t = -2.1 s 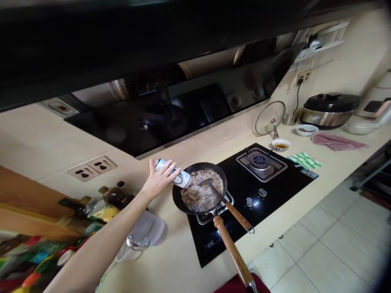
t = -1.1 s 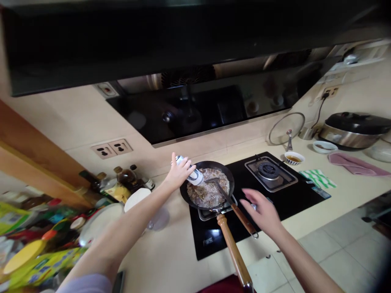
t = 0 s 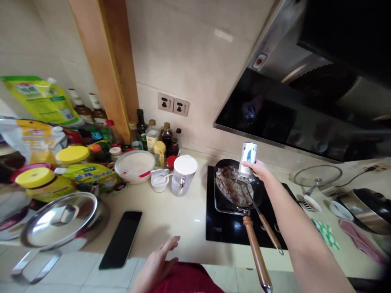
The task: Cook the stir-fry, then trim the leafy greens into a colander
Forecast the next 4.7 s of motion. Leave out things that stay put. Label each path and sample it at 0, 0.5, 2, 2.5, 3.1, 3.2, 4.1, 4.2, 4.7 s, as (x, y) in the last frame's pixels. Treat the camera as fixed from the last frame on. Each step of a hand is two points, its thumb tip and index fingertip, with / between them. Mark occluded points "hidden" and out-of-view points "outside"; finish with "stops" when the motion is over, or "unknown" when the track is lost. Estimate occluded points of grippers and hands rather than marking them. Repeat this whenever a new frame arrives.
silver and blue beer can: (247, 160) (246, 163) hidden (259, 165) (249, 166) (251, 162) (258, 163) (264, 158) (252, 165)
clear water pitcher with white lid: (183, 175) (183, 175) (184, 190) (184, 187) (184, 191) (185, 187) stops
left hand: (173, 258)/(179, 239) (172, 230)/(172, 214) (181, 199)/(180, 206) stops

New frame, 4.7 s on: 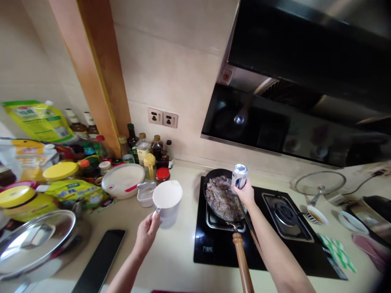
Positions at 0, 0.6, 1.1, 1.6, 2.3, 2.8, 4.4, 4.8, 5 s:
silver and blue beer can: (239, 179) (253, 176) (238, 180) (248, 187) (226, 221) (160, 260) (180, 206) (226, 195) (233, 193)
clear water pitcher with white lid: (167, 203) (167, 206) (167, 204) (168, 206) (167, 207) (167, 207) (226, 260) (269, 243) (277, 232)
left hand: (159, 218)/(158, 228) (159, 218)/(157, 229) (160, 218)/(157, 229) (159, 217)/(157, 230) (229, 249)/(215, 207) (167, 273)/(158, 239) (178, 216)/(181, 194) (223, 207)/(227, 186) (230, 203)/(232, 184)
right hand: (236, 185)/(244, 180) (241, 183)/(247, 181) (235, 187)/(242, 179) (249, 182)/(245, 185) (240, 213)/(220, 211) (177, 276)/(174, 279) (251, 251)/(260, 281) (287, 209)/(306, 233) (285, 196)/(301, 213)

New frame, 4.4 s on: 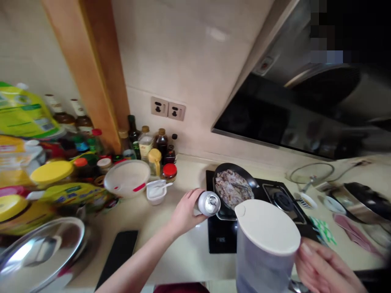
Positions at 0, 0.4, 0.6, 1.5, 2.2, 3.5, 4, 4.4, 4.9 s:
silver and blue beer can: (207, 203) (250, 190) (253, 186) (251, 182) (249, 182) (256, 174) (245, 171) (246, 164) (239, 164)
clear water pitcher with white lid: (264, 252) (305, 234) (307, 223) (303, 206) (299, 202) (347, 248) (340, 248) (335, 248) (328, 248)
left hand: (207, 214)/(206, 191) (248, 202)/(250, 181) (252, 196)/(252, 177) (252, 193)/(252, 176) (251, 192)/(250, 175) (263, 178)/(258, 166) (247, 185)/(252, 178) (255, 178)/(253, 177) (245, 177)/(245, 175)
right hand: (299, 246)/(309, 272) (332, 206)/(348, 226) (322, 192)/(334, 206) (299, 172)/(311, 183) (292, 169)/(304, 178) (389, 234)/outside unknown

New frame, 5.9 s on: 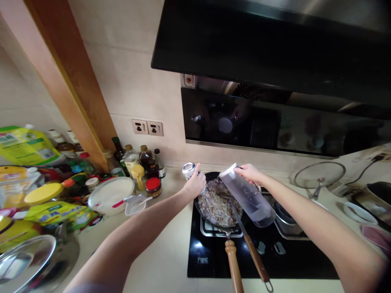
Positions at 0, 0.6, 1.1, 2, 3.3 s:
silver and blue beer can: (192, 176) (200, 173) (206, 174) (193, 181) (171, 209)
clear water pitcher with white lid: (247, 196) (279, 214) (282, 235) (243, 195) (243, 217)
left hand: (203, 184)/(203, 180) (209, 185)/(210, 182) (211, 187)/(215, 185) (202, 189)/(204, 185) (174, 212)/(171, 195)
right hand: (234, 169)/(240, 174) (260, 181)/(267, 187) (255, 201)/(268, 208) (228, 168)/(234, 173) (259, 181)/(267, 200)

